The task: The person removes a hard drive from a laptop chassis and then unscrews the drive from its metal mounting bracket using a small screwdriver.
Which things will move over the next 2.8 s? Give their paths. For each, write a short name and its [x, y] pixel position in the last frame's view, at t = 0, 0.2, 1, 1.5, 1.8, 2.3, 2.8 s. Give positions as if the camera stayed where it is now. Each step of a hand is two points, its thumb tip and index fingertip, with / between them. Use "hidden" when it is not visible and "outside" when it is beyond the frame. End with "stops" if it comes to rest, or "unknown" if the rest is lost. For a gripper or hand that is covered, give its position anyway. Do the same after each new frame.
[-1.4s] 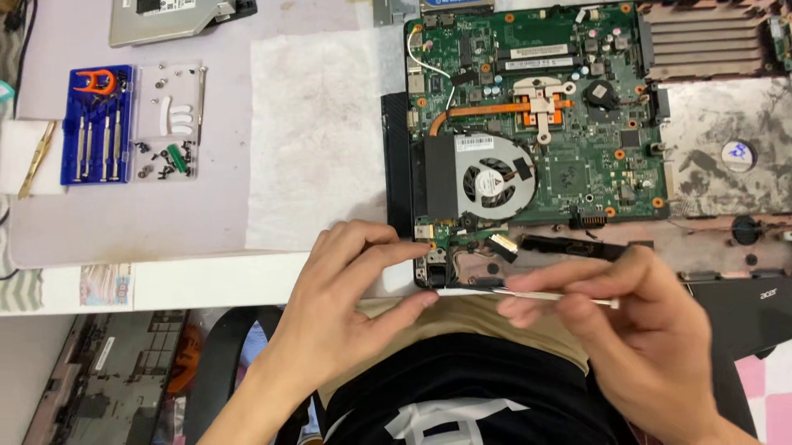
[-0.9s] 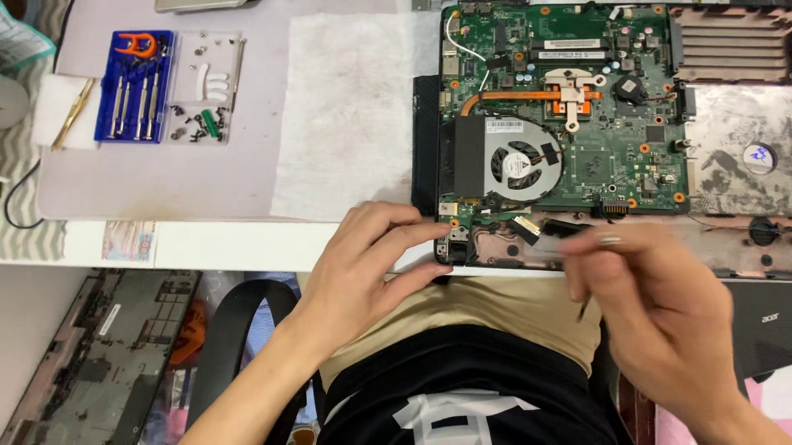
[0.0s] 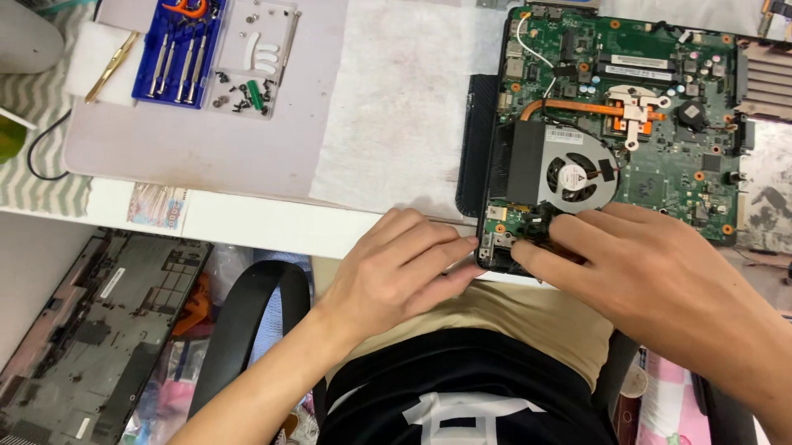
small silver screwdriver: hidden hidden [773, 340] [743, 359] [753, 370] [749, 362] hidden
left hand: [481, 271]/[470, 247] [482, 274]/[474, 238] [551, 232]/[562, 196] [571, 224]/[615, 133] [570, 224]/[622, 124] [586, 218]/[623, 130] [612, 145]/[619, 121]
right hand: [591, 254]/[528, 256] [573, 270]/[528, 256] [735, 294]/[724, 296] [723, 312]/[719, 301] [727, 323]/[731, 311] [718, 312]/[714, 301] [661, 311]/[680, 288]

